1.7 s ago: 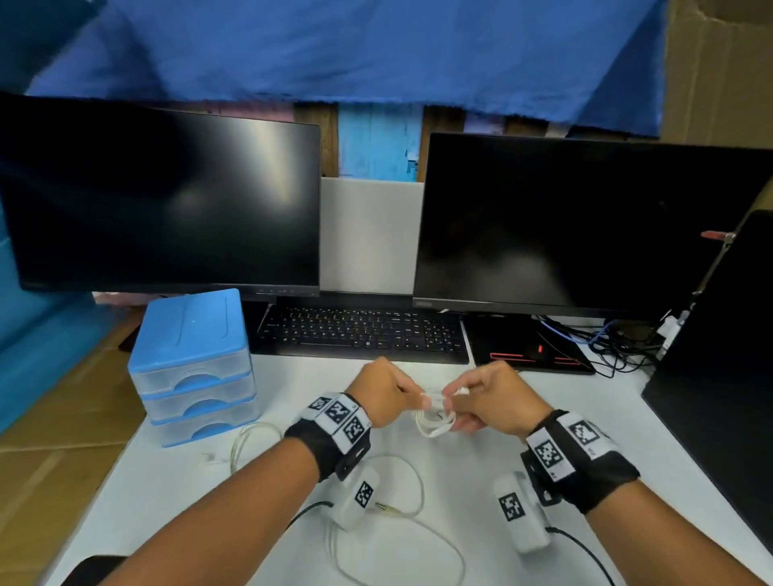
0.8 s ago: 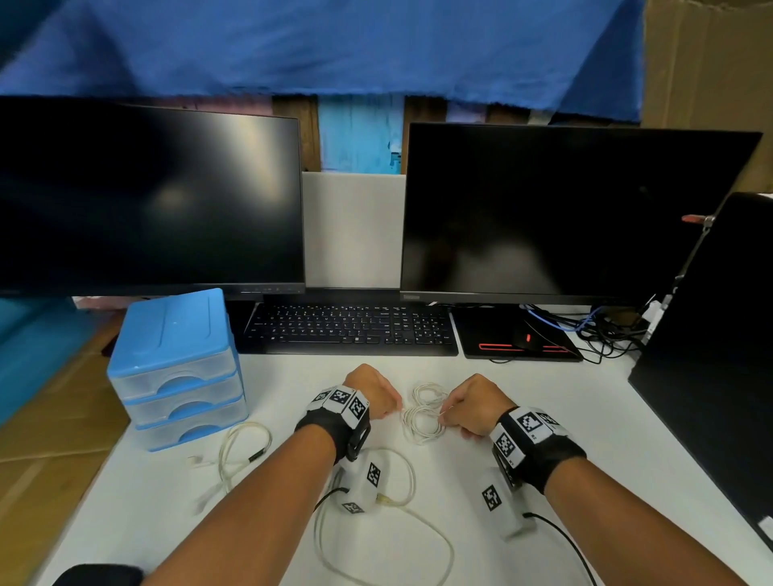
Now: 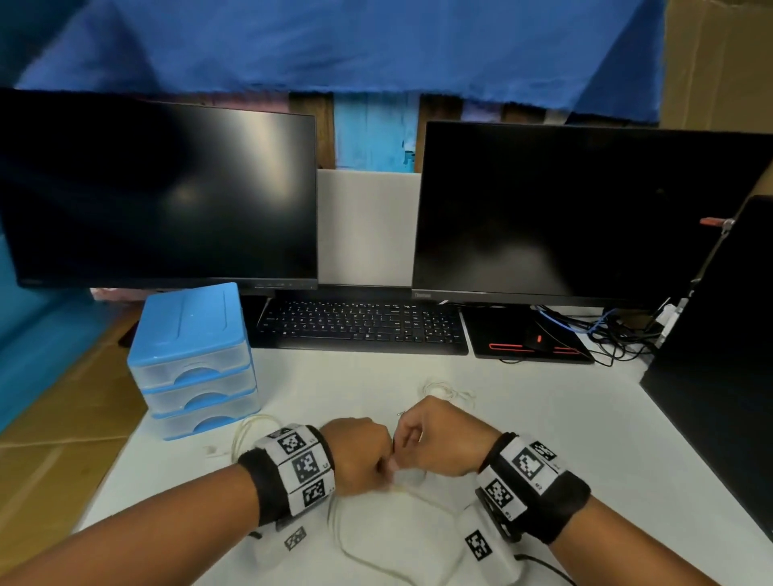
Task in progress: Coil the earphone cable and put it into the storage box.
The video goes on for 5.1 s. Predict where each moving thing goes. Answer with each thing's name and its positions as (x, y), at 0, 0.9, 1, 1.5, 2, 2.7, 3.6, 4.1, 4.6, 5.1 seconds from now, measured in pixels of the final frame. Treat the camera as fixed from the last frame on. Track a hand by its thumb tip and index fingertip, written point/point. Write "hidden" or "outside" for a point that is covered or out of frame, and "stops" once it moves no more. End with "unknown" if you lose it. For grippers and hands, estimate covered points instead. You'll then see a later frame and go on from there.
beige flat-cable earphones: (394, 486) (369, 404) (372, 401) (363, 385) (343, 294) (330, 293) (303, 295) (326, 282) (250, 243) (172, 251)
left hand: (389, 480)/(383, 480) (335, 354)/(349, 347) (348, 331)/(371, 339) (359, 343)/(366, 382) (279, 261)/(310, 270) (321, 278)/(349, 293) (288, 270)/(316, 274) (308, 275)/(347, 284) (137, 194)/(169, 192) (13, 168)/(49, 160)
right hand: (390, 460)/(395, 460) (363, 363)/(377, 391) (356, 363)/(378, 390) (354, 360)/(365, 364) (363, 312)/(357, 311) (357, 273)/(351, 287) (320, 370)/(309, 388) (367, 276)/(355, 293) (357, 337)/(356, 342) (377, 440)/(379, 472)

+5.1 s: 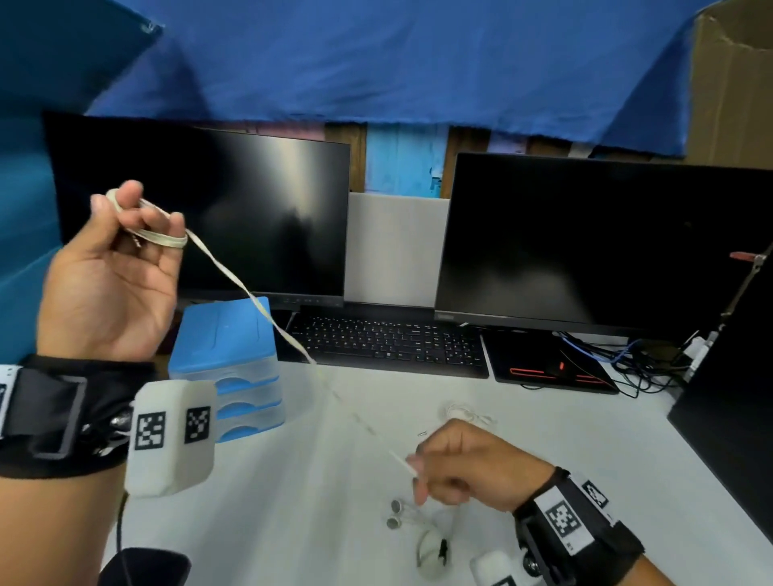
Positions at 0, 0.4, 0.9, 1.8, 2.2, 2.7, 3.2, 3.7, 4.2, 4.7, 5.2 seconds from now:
beige flat-cable earphones: (223, 268) (330, 303) (318, 299) (323, 289) (298, 258) (290, 245) (330, 288) (319, 279) (372, 327) (307, 275) (371, 315)
left hand: (101, 193)/(132, 187) (315, 266)/(349, 267) (303, 267)/(330, 273) (313, 275)/(346, 290) (288, 247)/(323, 261) (286, 243)/(320, 250) (324, 285)/(350, 304) (295, 262)/(336, 275) (361, 316)/(391, 348) (271, 246)/(322, 256) (354, 303)/(388, 315)
right hand: (405, 458)/(406, 490) (337, 357)/(351, 275) (351, 360)/(344, 374) (339, 396)/(339, 417) (359, 373)/(369, 364) (367, 293)/(351, 317) (368, 322)/(358, 353) (360, 367)/(346, 382) (431, 277)/(415, 289) (408, 355)/(411, 360) (397, 347)/(391, 347)

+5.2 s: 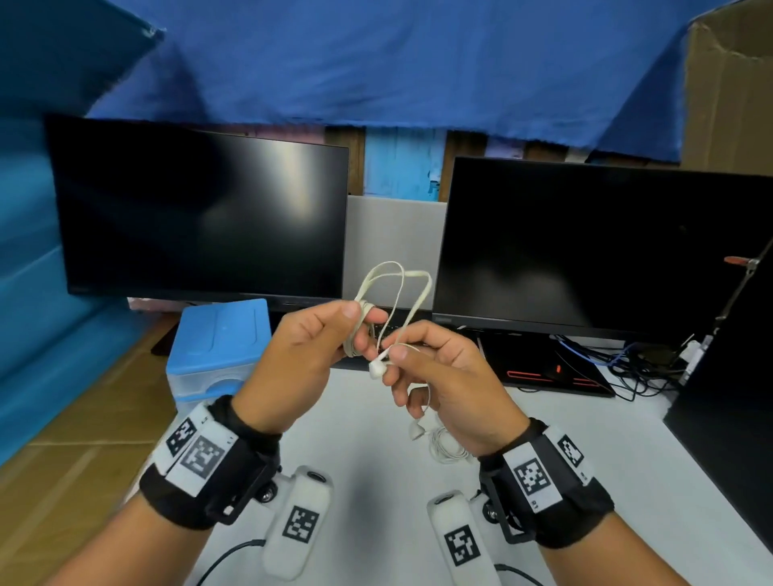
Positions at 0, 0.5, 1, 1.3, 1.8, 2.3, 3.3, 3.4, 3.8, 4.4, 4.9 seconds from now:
beige flat-cable earphones: (368, 317) (322, 288) (370, 328) (359, 321) (323, 298) (360, 324) (367, 349) (369, 357) (358, 348) (362, 359) (379, 374)
left hand: (351, 305)/(385, 317) (302, 263)/(342, 274) (354, 306)/(397, 320) (344, 297)/(386, 315) (306, 265)/(347, 276) (353, 318)/(371, 345) (364, 305)/(369, 350) (366, 317)/(370, 360) (361, 308)/(357, 352) (361, 316)/(361, 356) (377, 326)/(372, 364)
right hand: (394, 349)/(388, 349) (445, 333)/(442, 352) (418, 362)/(426, 365) (424, 376)/(420, 375) (376, 349)/(368, 351) (373, 367)/(368, 386) (369, 385)/(378, 395) (384, 368)/(394, 389) (397, 354)/(395, 351) (395, 352)/(390, 342) (402, 361)/(400, 348)

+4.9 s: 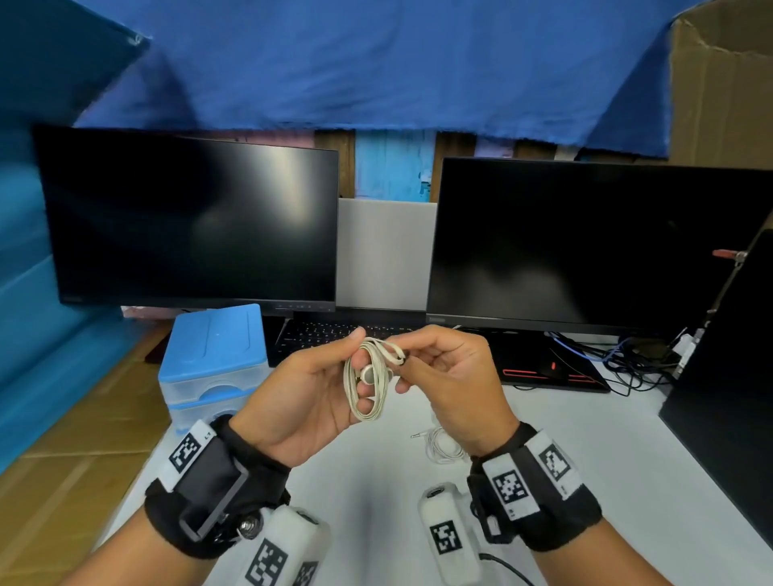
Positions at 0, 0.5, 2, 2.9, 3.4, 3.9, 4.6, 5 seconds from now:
beige flat-cable earphones: (368, 377) (367, 380) (384, 372) (276, 379) (191, 410) (187, 419) (191, 392) hidden
clear plastic drawer: (213, 387) (213, 387) (213, 387) (200, 390) (177, 440) (176, 447) (186, 412) (213, 384)
left hand: (365, 329)/(360, 367) (373, 333)/(377, 369) (374, 359)/(380, 365) (207, 375)/(224, 389) (218, 416)/(241, 422) (221, 431)/(240, 435) (225, 414)/(238, 415) (219, 376)/(241, 403)
right hand: (392, 362)/(388, 350) (383, 381)/(379, 368) (389, 373)/(397, 345) (286, 369)/(284, 369) (204, 399)/(195, 403) (203, 398)/(195, 403) (199, 392)/(214, 394) (389, 366)/(387, 381)

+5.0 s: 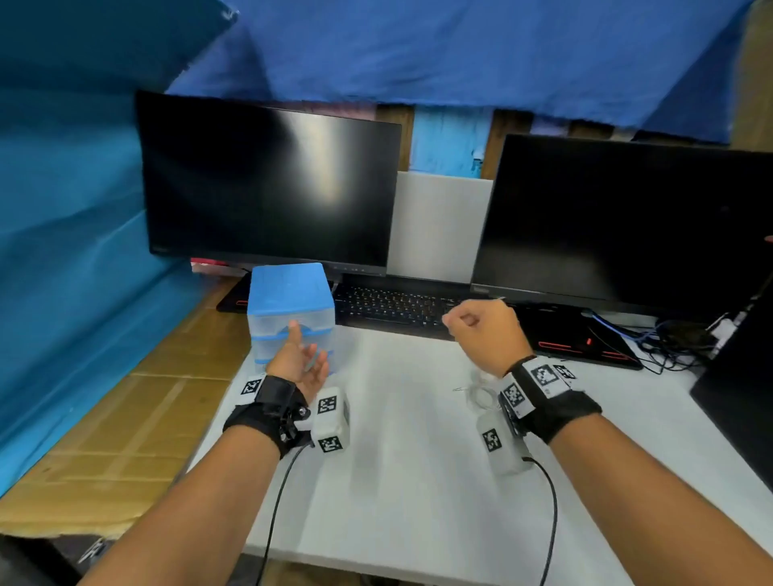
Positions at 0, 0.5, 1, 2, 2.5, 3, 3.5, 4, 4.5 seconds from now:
coiled white earphones: (481, 396) (482, 395) (419, 361) (296, 350) hidden hidden hidden hidden hidden
coiled white earphones: (483, 377) (483, 377) (483, 377) (483, 377) (483, 377) (479, 374) (322, 341) (300, 383) (289, 392)
clear plastic drawer: (275, 349) (303, 360) (299, 376) (299, 362) (297, 351) stops
clear plastic drawer: hidden hidden hidden hidden (300, 377) (306, 388) (307, 394) (301, 397) (290, 398)
left hand: (297, 318)/(313, 342) (307, 348)/(318, 367) (308, 369)/(324, 382) (305, 358)/(315, 366) (302, 371)/(308, 373) (308, 385)/(317, 397) (305, 398)/(313, 404) (302, 408)/(311, 406) (306, 409)/(316, 413)
right hand: (447, 318)/(444, 331) (485, 407)/(497, 406) (428, 359)/(428, 375) (438, 329)/(431, 344) (504, 377)/(503, 389) (484, 378)/(488, 383) (328, 333)/(334, 342) (318, 382)/(331, 392) (302, 384)/(294, 394)

